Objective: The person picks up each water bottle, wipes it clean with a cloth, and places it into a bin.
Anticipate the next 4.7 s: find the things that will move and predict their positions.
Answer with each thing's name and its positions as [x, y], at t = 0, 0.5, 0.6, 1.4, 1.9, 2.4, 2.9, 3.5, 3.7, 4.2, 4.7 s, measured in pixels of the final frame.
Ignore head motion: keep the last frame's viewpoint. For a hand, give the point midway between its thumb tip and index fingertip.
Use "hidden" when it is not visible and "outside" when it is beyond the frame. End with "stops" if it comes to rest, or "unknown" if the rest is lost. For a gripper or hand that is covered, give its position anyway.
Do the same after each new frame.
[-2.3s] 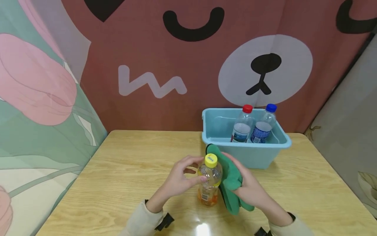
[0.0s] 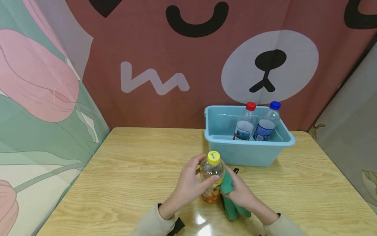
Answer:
green cloth with black trim: [230, 195] [234, 186] [234, 184] [233, 182] [231, 184] [229, 183] [228, 186] [228, 197] [231, 196] [237, 185] [235, 182]
right hand: [223, 177] [230, 173] [230, 171] [226, 171] [225, 165] [220, 170] [219, 172] [218, 178] [220, 178] [231, 170] [222, 168]

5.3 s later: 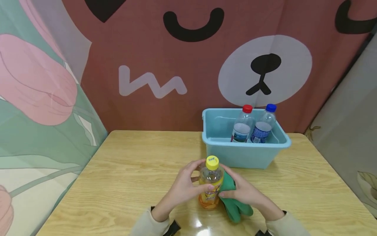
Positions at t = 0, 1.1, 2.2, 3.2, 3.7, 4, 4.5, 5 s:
yellow-capped iced tea bottle: [210, 184] [210, 183] [211, 183] [210, 183] [211, 184] [215, 182] [220, 160] [223, 131]
green cloth with black trim: [232, 195] [267, 193] [266, 204] stops
left hand: [213, 173] [212, 173] [212, 173] [212, 173] [213, 173] [215, 169] [218, 148] [221, 116]
right hand: [219, 177] [260, 178] [242, 203] [287, 153] [286, 143] [284, 142] stops

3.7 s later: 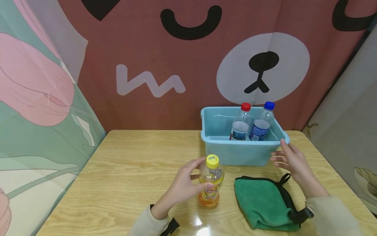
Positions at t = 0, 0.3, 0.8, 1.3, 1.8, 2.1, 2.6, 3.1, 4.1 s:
yellow-capped iced tea bottle: [211, 182] [214, 181] [219, 159] [222, 129] [223, 107] [223, 108] [223, 113] [221, 122] [221, 126]
left hand: [212, 171] [214, 167] [217, 146] [219, 115] [223, 93] [226, 97] [225, 102] [222, 113] [223, 118]

